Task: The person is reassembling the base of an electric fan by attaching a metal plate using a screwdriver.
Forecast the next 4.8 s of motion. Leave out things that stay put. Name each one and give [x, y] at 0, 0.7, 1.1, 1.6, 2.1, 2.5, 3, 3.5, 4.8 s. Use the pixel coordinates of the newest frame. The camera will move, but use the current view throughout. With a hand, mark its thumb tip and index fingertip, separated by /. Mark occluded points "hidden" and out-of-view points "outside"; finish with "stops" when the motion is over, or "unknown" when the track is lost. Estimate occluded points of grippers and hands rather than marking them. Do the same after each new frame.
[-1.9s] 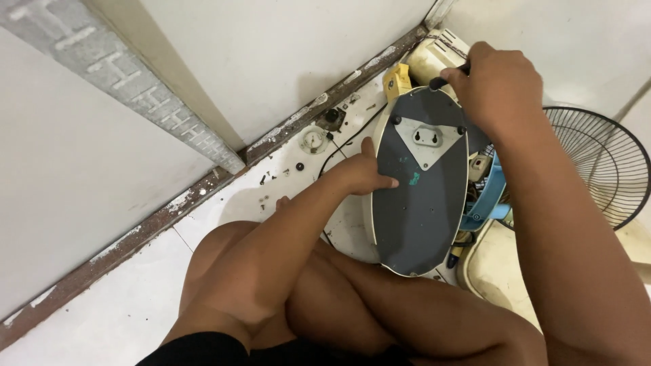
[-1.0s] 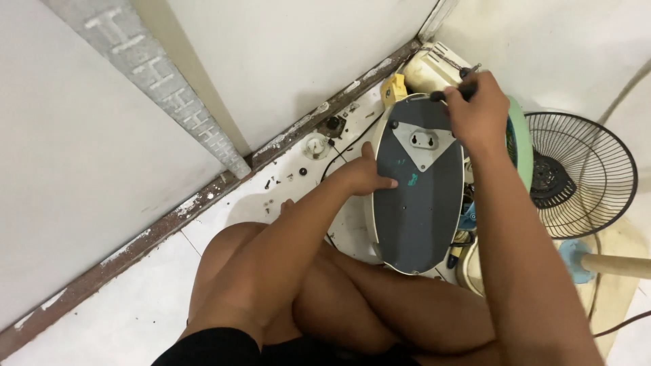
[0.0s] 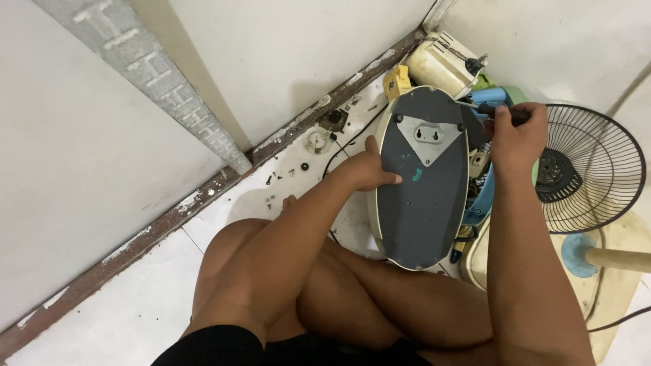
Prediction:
black-handled screwdriver: [492, 111] [479, 98] [481, 92] [479, 95] [482, 95] [478, 94] [484, 92] [478, 94] [505, 135]
right hand: [504, 109]/[515, 110] [478, 96]/[501, 102] [494, 77]/[515, 90] [500, 84]/[518, 91] [496, 80]/[517, 96] [492, 97]/[505, 84] [493, 85]/[514, 72] [482, 87]/[503, 90] [534, 143]/[529, 147]

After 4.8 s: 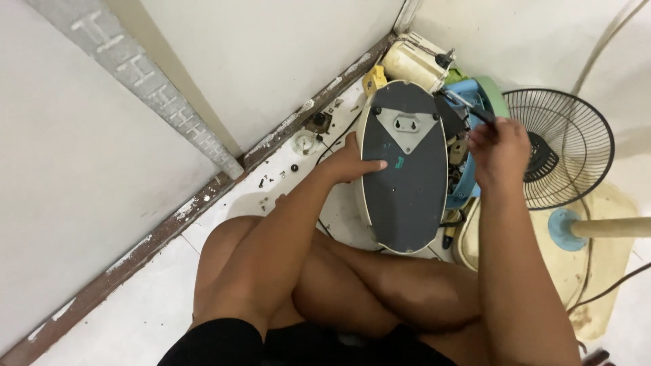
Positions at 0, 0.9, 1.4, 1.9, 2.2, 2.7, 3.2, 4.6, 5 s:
black-handled screwdriver: [478, 113] [467, 198] [471, 186] [475, 184] [486, 186] [494, 188] [489, 186] [440, 198] [443, 192]
oval fan base with gray metal plate: [403, 166] [394, 165] [394, 165] [394, 165] [394, 165] [394, 165] [394, 165] [392, 168] [389, 161]
small screw: hidden hidden hidden [272, 177] [329, 191] [356, 212] [357, 211] hidden hidden
left hand: [384, 161]/[355, 136] [263, 180]/[274, 174] [260, 197]/[258, 191] [267, 184]/[270, 178] [325, 198]/[334, 190] [366, 219]/[364, 214] [368, 221]/[368, 215] [371, 219]/[374, 209] [365, 219]/[369, 209]
right hand: [505, 117]/[500, 121] [451, 214]/[454, 191] [456, 205]/[457, 181] [461, 205]/[461, 178] [468, 204]/[473, 177] [474, 204]/[482, 180] [472, 205]/[476, 178] [433, 206]/[432, 205] [436, 202]/[431, 199]

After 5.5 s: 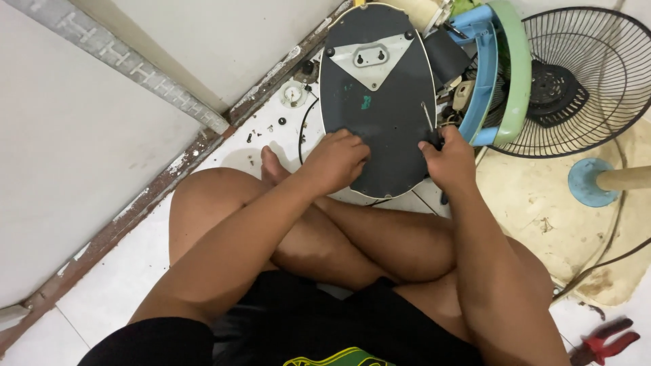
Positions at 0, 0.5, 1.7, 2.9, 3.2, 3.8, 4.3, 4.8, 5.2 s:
left hand: [361, 164]/[367, 156] [362, 189]/[364, 190] [361, 188]/[359, 186] [375, 192]/[373, 187] [375, 191]/[371, 188] [380, 191]/[377, 186] [362, 193]/[378, 184] [363, 188]/[373, 184] [370, 187]/[373, 185]

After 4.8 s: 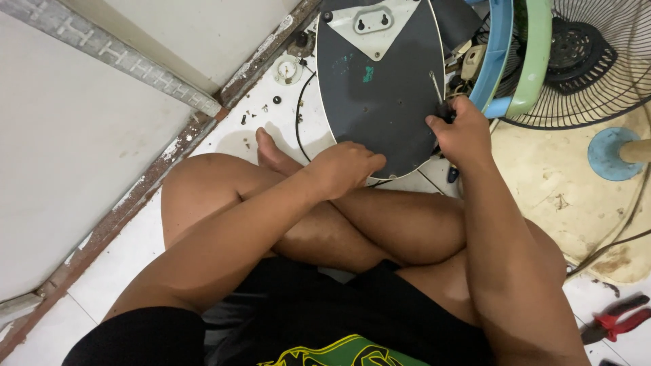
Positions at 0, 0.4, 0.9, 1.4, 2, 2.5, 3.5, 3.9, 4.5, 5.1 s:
left hand: [364, 170]/[375, 165] [372, 169]/[375, 166] [366, 168]/[375, 162] [366, 172]/[376, 164] [369, 172]/[377, 165] [374, 172]/[376, 168] [250, 131]/[248, 130] [251, 133]/[249, 133] [286, 96]/[288, 82] [418, 159]/[423, 153]

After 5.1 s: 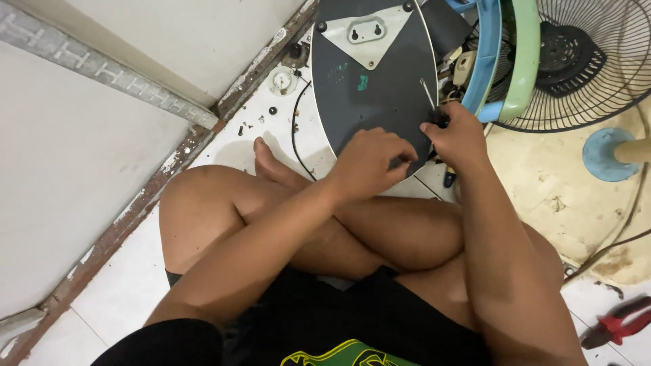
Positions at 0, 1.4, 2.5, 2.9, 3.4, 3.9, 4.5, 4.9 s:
black-handled screwdriver: [436, 112] [433, 111] [434, 110] [434, 109] [428, 152] [406, 196] [400, 196] [396, 190]
left hand: [406, 166]/[412, 160] [417, 170]/[409, 171] [411, 181]/[411, 164] [359, 111]/[309, 89] [358, 113]/[321, 94] stops
right hand: [427, 124]/[440, 115] [422, 122]/[435, 116] [423, 123]/[435, 116] [424, 121]/[439, 113] [422, 172]/[437, 154] [406, 208]/[410, 190] [403, 216]/[409, 186] [404, 205]/[405, 193]

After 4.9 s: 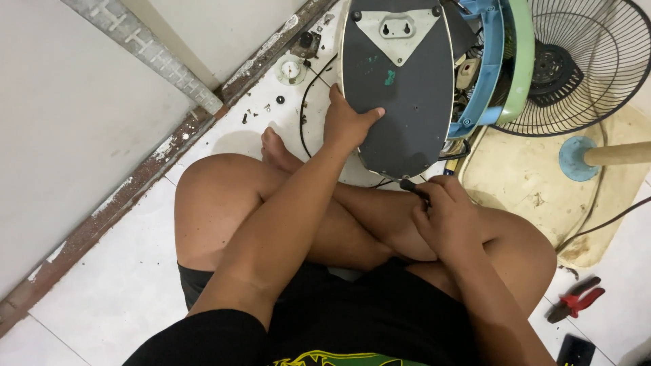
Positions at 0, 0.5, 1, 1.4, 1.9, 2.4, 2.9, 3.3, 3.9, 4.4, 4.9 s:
black-handled screwdriver: [411, 187] [420, 189] [419, 188] [415, 186] [411, 186] [409, 179] [409, 177] [410, 177] [409, 174] [406, 176] [433, 173]
right hand: [419, 201]/[421, 190] [434, 202]/[433, 191] [433, 201]/[432, 189] [426, 199]/[429, 186] [408, 197]/[430, 184] [409, 190]/[424, 178] [417, 190]/[428, 174] [412, 188]/[439, 192] [413, 182]/[437, 167] [410, 188]/[429, 180] [454, 172]/[453, 172]

